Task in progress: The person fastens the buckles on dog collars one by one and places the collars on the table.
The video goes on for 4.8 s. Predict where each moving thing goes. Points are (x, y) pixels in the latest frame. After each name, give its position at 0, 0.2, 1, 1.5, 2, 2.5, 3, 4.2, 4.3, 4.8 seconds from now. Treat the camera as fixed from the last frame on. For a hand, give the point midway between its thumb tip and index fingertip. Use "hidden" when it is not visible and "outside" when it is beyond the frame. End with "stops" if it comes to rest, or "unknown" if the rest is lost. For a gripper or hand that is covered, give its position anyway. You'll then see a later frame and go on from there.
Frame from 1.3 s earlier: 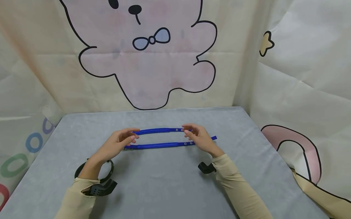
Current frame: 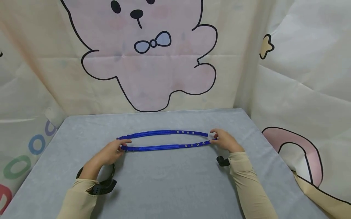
blue dog collar: (165, 147) (165, 147) (163, 146) (164, 147) (164, 148) (164, 147) (163, 148) (162, 162) (161, 162) (162, 157)
left hand: (128, 148) (128, 148) (130, 147) (133, 144) (132, 144) (133, 140) (131, 131) (140, 136) (138, 137) (136, 141)
right hand: (213, 138) (215, 139) (205, 128) (203, 126) (199, 131) (198, 133) (197, 132) (186, 132) (187, 131) (187, 135)

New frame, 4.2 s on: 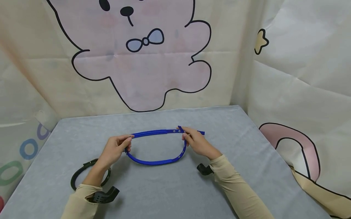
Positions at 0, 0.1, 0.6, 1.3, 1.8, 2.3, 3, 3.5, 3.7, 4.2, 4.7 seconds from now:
left hand: (134, 137) (132, 138) (131, 142) (141, 135) (149, 140) (151, 141) (152, 141) (156, 146) (156, 144) (162, 155) (161, 152)
right hand: (182, 131) (182, 130) (183, 134) (176, 140) (168, 149) (167, 149) (165, 151) (163, 151) (162, 148) (159, 153) (161, 148)

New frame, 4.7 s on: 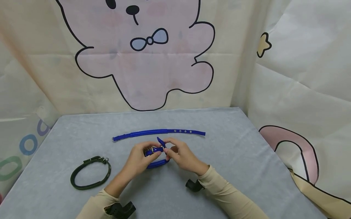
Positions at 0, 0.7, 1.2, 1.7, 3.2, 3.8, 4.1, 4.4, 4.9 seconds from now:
right hand: (164, 147) (168, 140) (169, 142) (167, 145) (164, 145) (161, 149) (160, 151) (164, 154) (166, 150)

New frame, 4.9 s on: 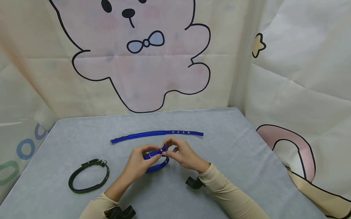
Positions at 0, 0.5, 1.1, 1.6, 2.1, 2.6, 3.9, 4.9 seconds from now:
right hand: (164, 151) (164, 148) (165, 147) (167, 143) (171, 139) (171, 138) (171, 138) (165, 143)

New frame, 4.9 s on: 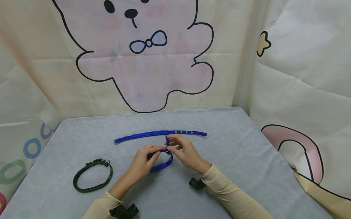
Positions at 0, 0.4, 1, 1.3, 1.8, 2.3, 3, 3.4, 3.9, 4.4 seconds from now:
right hand: (168, 144) (167, 145) (169, 144) (171, 146) (168, 145) (168, 146) (167, 149) (168, 150) stops

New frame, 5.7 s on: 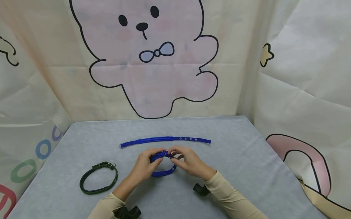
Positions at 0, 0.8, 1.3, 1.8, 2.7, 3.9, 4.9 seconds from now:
blue dog collar: (162, 173) (161, 170) (155, 172) (150, 178) (140, 182) (135, 189) (135, 188)
left hand: (167, 155) (156, 150) (150, 149) (145, 156) (137, 160) (131, 167) (128, 146)
right hand: (171, 158) (174, 148) (171, 151) (166, 161) (157, 164) (149, 169) (174, 142)

